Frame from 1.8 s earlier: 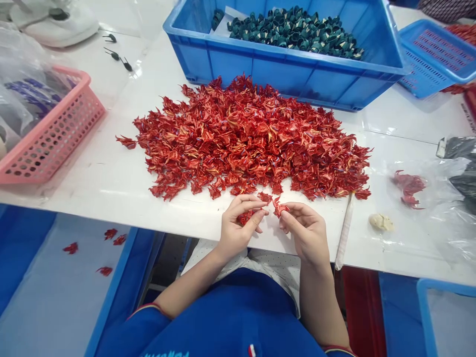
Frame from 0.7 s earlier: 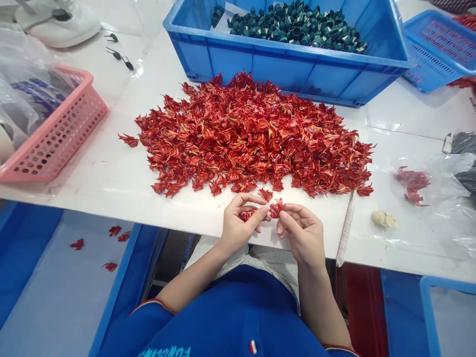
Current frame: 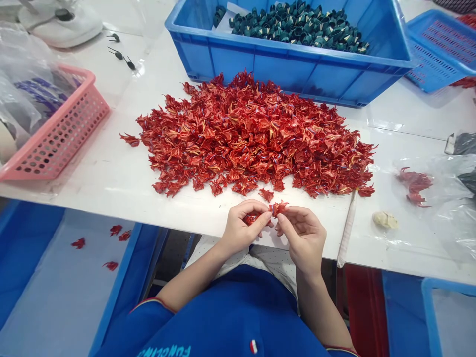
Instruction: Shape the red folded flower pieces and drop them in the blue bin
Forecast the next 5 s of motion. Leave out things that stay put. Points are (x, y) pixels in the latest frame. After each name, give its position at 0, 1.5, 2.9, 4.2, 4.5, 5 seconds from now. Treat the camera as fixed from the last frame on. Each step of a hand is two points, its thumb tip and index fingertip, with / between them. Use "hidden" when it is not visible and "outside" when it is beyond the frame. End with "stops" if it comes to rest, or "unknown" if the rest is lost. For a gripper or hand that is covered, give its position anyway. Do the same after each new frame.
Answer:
white-handled brush: (346, 231) (346, 231) outside (341, 283) (339, 283) (352, 273)
right hand: (276, 214)/(281, 213) (279, 220)/(295, 212) (454, 220)/(430, 231) (284, 221)/(287, 230) (283, 222)/(286, 233) (282, 219)/(290, 236)

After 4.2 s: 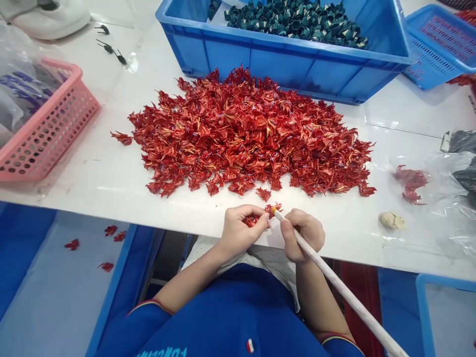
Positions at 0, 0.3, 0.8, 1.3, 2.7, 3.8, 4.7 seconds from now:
white-handled brush: (338, 285) (336, 284) (348, 273) (344, 279) (353, 280) (352, 274) (348, 265)
right hand: (281, 221)/(285, 231) (280, 222)/(283, 233) (279, 219)/(287, 236) (282, 220)/(288, 236) (285, 217)/(288, 233) (283, 216)/(289, 233) (306, 212)/(307, 216)

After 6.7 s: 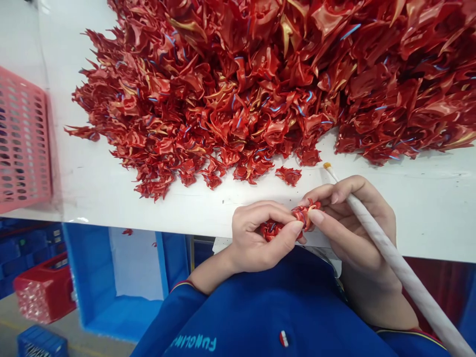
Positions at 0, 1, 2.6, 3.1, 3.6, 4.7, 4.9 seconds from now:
white-handled brush: (390, 254) (398, 323) hidden hidden (419, 315) (389, 311) (395, 315)
red folded flower piece: (306, 213) (304, 207) (311, 211) (313, 211) (319, 214) stops
left hand: (305, 223)/(301, 237) (303, 218)/(303, 233) (308, 222)/(308, 236) (306, 220)/(306, 235) (314, 223)/(305, 226) (319, 229)/(302, 224) (319, 231)/(302, 225)
right hand: (309, 213)/(332, 207) (326, 244)/(318, 263) unknown

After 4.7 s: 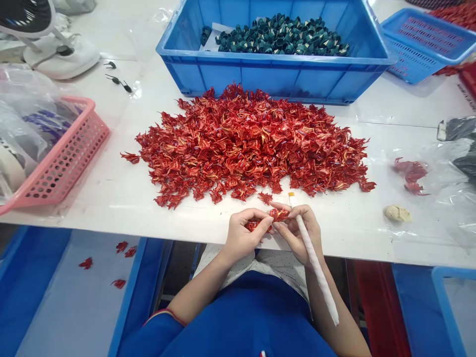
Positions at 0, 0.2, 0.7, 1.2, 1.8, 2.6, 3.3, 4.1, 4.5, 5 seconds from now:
white-handled brush: (315, 263) (317, 264) (329, 260) (318, 244) (309, 235) outside outside outside stops
right hand: (275, 223)/(289, 219) (277, 222)/(291, 219) (284, 221)/(298, 219) (280, 216)/(296, 216) (278, 215)/(292, 215) (456, 232)/(462, 241) (432, 213)/(444, 222) (421, 210)/(431, 215) (417, 208)/(429, 213) (412, 210)/(423, 217)

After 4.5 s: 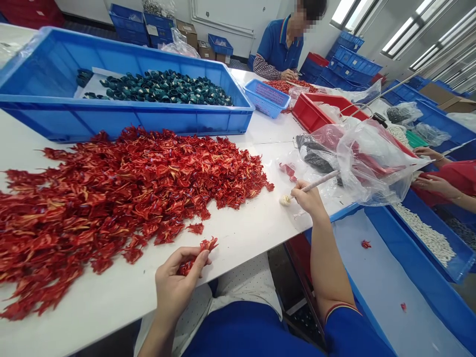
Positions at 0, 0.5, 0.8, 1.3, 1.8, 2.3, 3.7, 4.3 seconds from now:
white-handled brush: (315, 184) (315, 185) (311, 185) (303, 214) (248, 232) (263, 264) (267, 258) (269, 257)
red folded flower piece: (209, 245) (209, 245) (209, 246) (199, 247) (201, 246) (204, 245) stops
right hand: (294, 193)/(299, 194) (292, 195)/(298, 198) (292, 195)/(297, 197) (288, 210)/(293, 212) (244, 228)/(249, 231) (221, 252)/(225, 259) (221, 251)/(231, 264) (219, 245)/(227, 256)

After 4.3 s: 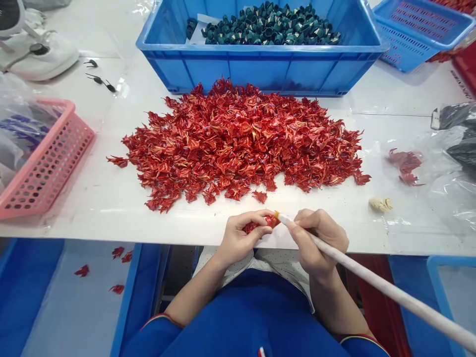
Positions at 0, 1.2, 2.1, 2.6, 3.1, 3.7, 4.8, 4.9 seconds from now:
white-handled brush: (366, 276) (302, 242) (300, 238) (295, 233) (292, 240) (296, 236) (298, 248) (297, 248)
red folded flower piece: (271, 220) (266, 214) (221, 230) (89, 273) (95, 264) (107, 259) (125, 261) (125, 261)
red folded flower piece: (250, 227) (245, 226) (200, 253) hidden hidden hidden (119, 277) (119, 277)
left hand: (274, 226)/(270, 231) (260, 222)/(256, 201) (221, 250)/(218, 231) (96, 263)/(99, 257) (107, 257)/(103, 259) (113, 249)/(109, 248) (267, 203)/(272, 197) (266, 204)/(271, 205)
right hand: (289, 225)/(298, 241) (283, 202)/(284, 201) (279, 205)/(282, 202) (275, 208)/(278, 203) (277, 208)/(277, 206) (273, 209)/(279, 204) (280, 209)/(281, 208) (279, 211)/(279, 210)

